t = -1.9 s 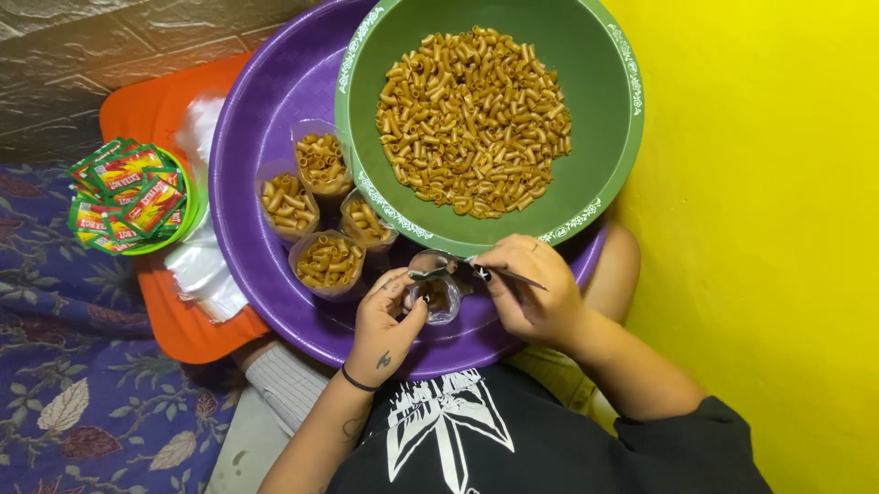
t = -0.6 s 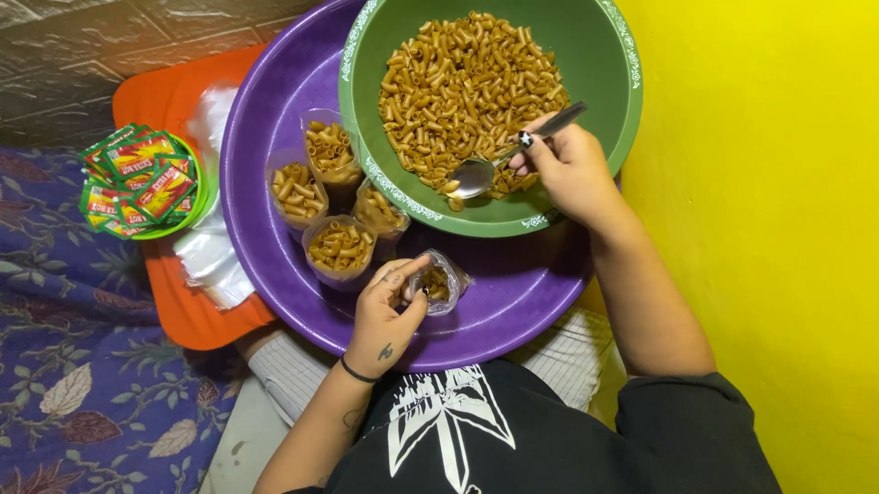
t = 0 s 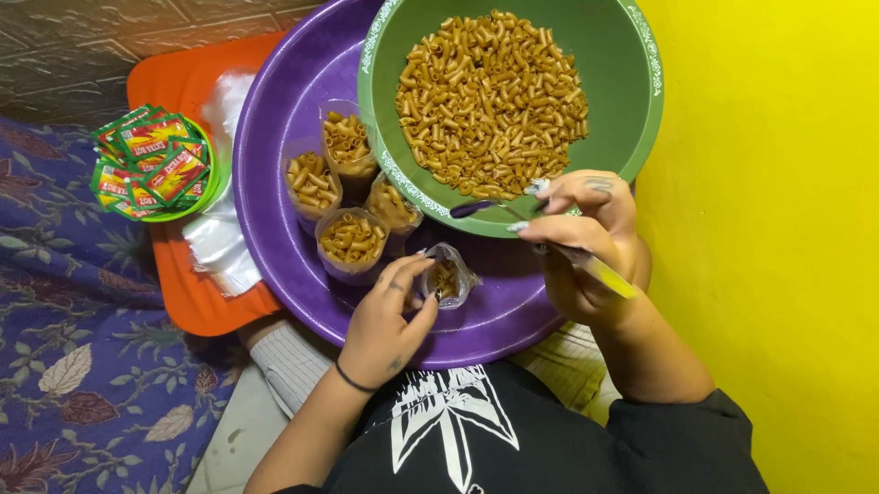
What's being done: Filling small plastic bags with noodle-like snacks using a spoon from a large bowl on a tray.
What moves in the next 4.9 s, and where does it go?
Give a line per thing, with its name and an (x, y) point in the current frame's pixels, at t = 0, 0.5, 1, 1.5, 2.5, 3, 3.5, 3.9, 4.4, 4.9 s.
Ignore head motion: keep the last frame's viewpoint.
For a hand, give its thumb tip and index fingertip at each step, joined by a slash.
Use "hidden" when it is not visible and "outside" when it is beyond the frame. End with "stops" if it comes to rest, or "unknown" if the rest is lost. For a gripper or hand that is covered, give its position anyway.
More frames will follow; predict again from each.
metal spoon: (529, 231) (404, 172) (401, 177) (372, 167) (382, 174) (392, 148) (368, 192) (403, 185) (559, 141) (561, 168)
small clear plastic bag partly filled with snacks: (445, 277) (445, 270) (445, 270) (445, 270) (445, 270) (445, 270) (445, 270) (445, 270) (445, 270) (462, 282)
left hand: (430, 298)/(433, 263) (377, 215)/(386, 194) (358, 197)/(358, 203) (351, 199)/(345, 206) (353, 210)/(349, 207) (346, 212)/(339, 205) (320, 227)/(284, 222) (302, 222)/(298, 230) (440, 340)/(405, 281) (456, 309)/(448, 277)
right hand: (537, 235)/(520, 229) (419, 197)/(435, 192) (422, 199)/(430, 199) (394, 180)/(407, 176) (409, 183)/(414, 178) (404, 174)/(416, 158) (385, 216)/(378, 184) (413, 198)/(388, 165) (580, 135)/(576, 120) (589, 149)/(596, 133)

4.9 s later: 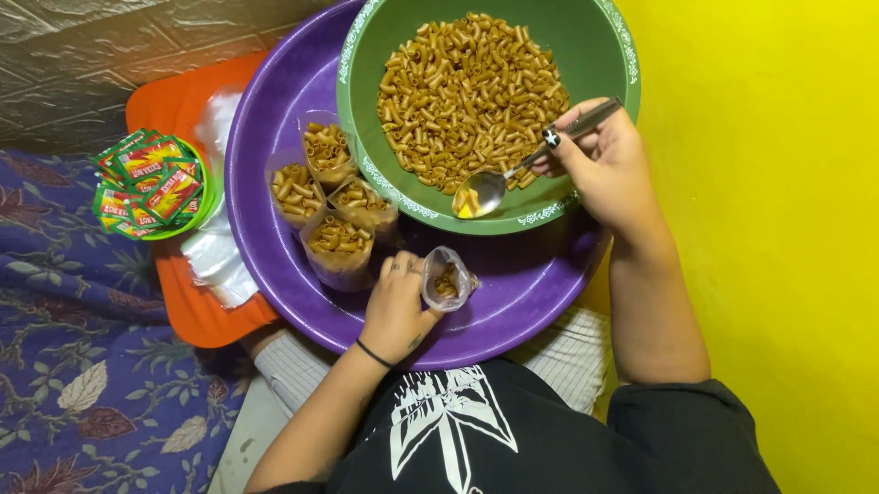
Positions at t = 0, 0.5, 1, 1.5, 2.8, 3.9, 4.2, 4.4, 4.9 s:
metal spoon: (530, 159) (484, 275) (473, 294) (481, 292) (553, 174) (520, 204) (489, 261) (471, 290) (473, 289)
left hand: (443, 307)/(433, 276) (459, 295)/(445, 271) (444, 300)/(447, 264) (459, 299)/(440, 245) (456, 314)/(443, 255) (445, 291)/(448, 279) (462, 308)/(419, 244) (447, 307)/(436, 248) (450, 305)/(445, 259)
right hand: (555, 138)/(560, 121) (496, 295)/(489, 294) (472, 299)/(475, 302) (476, 295)/(486, 299) (580, 173)/(595, 173) (540, 202)/(541, 187) (497, 267)/(489, 259) (487, 298)/(480, 295) (486, 297)/(471, 299)

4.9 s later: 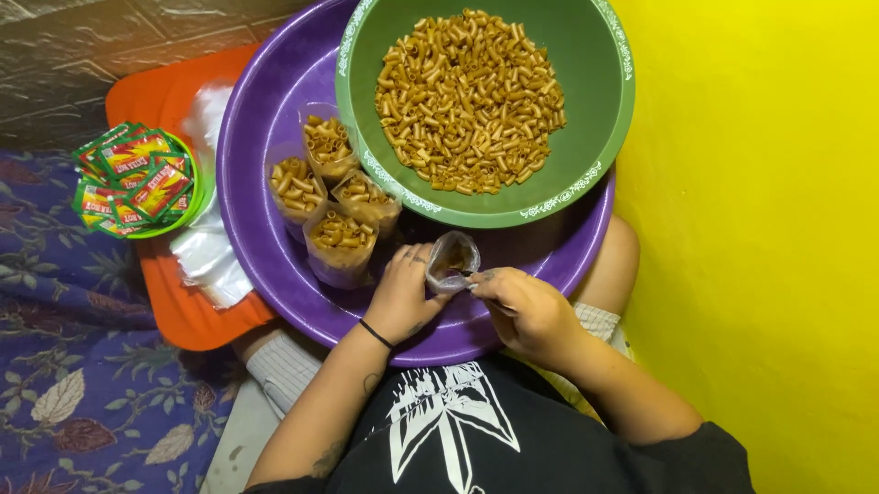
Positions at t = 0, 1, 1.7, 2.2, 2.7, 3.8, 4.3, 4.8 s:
metal spoon: (472, 281) (521, 127) (482, 265) (484, 279) (484, 285) (515, 128) (531, 221) (479, 284)
small clear plastic bag partly filled with snacks: (452, 262) (448, 281) (449, 276) (456, 279) (464, 274) (458, 276) (458, 276) (456, 265)
left hand: (447, 299)/(441, 253) (457, 313)/(450, 254) (444, 298)/(451, 255) (450, 301)/(447, 266) (459, 297)/(452, 250) (453, 304)/(432, 234) (465, 306)/(443, 249) (453, 295)/(445, 246)
right hand: (485, 290)/(471, 292) (544, 102)/(554, 85) (496, 264)/(477, 268) (500, 289)/(486, 283) (500, 310)/(479, 291) (534, 102)/(541, 87) (556, 226)/(549, 212) (485, 307)/(469, 294)

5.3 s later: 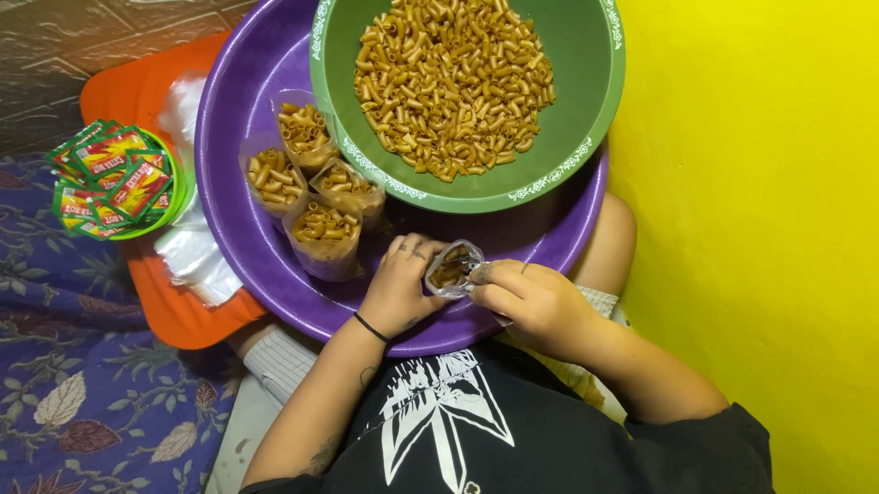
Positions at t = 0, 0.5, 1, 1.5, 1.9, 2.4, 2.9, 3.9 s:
metal spoon: (472, 281) (513, 152) (464, 103) (500, 114) (511, 212) (474, 258) (479, 263) (503, 121)
left hand: (449, 299)/(445, 249) (455, 291)/(437, 248) (453, 302)/(434, 236) (451, 303)/(434, 235) (441, 295)/(438, 246) (445, 298)/(438, 248) (451, 291)/(442, 246) (458, 308)/(442, 238)
right hand: (490, 303)/(473, 296) (532, 152)/(528, 149) (482, 89)/(477, 76) (526, 96)/(534, 71) (534, 221)/(534, 209) (492, 276)/(470, 269) (491, 271)/(478, 272) (521, 96)/(530, 80)

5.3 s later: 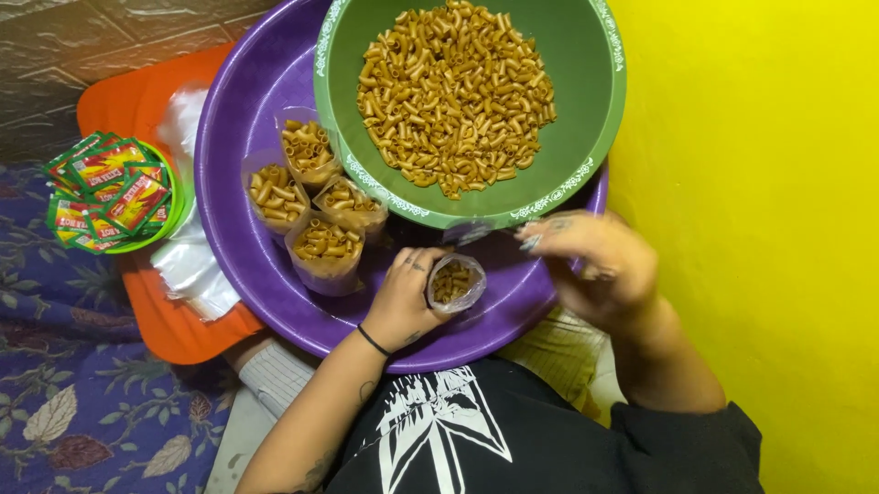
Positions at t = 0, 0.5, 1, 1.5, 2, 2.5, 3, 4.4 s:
metal spoon: (515, 233) (489, 125) (523, 127) (496, 253) (472, 284) (499, 237) (462, 88) (485, 277)
right hand: (538, 251)/(532, 250) (508, 113)/(500, 101) (543, 104)/(551, 89) (522, 262)/(511, 267) (489, 314)/(465, 291) (534, 252)/(519, 264) (481, 79)/(476, 65) (498, 279)/(482, 283)

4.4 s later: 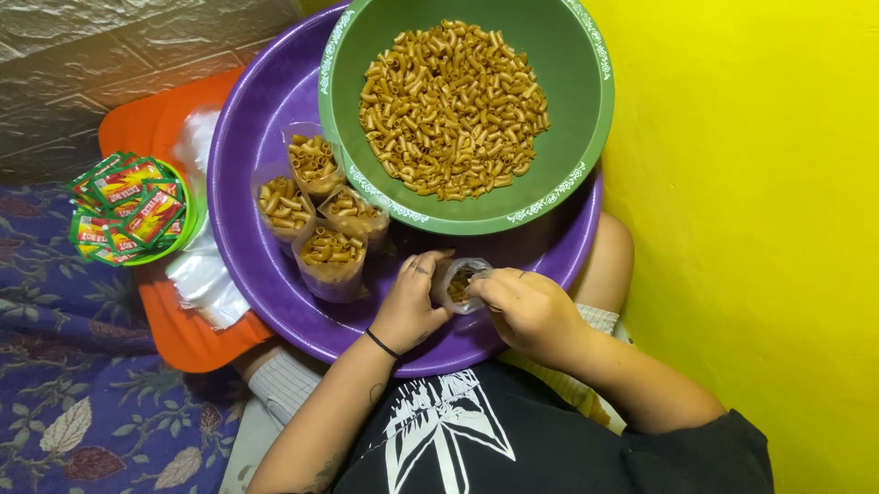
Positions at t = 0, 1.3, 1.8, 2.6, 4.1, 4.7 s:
metal spoon: (475, 284) (483, 132) (495, 250) (477, 281) (475, 136) (523, 203)
right hand: (487, 286)/(472, 290) (507, 108)/(510, 89) (517, 261)/(507, 256) (494, 277)/(475, 281) (495, 127)/(488, 114) (556, 206)/(554, 184)

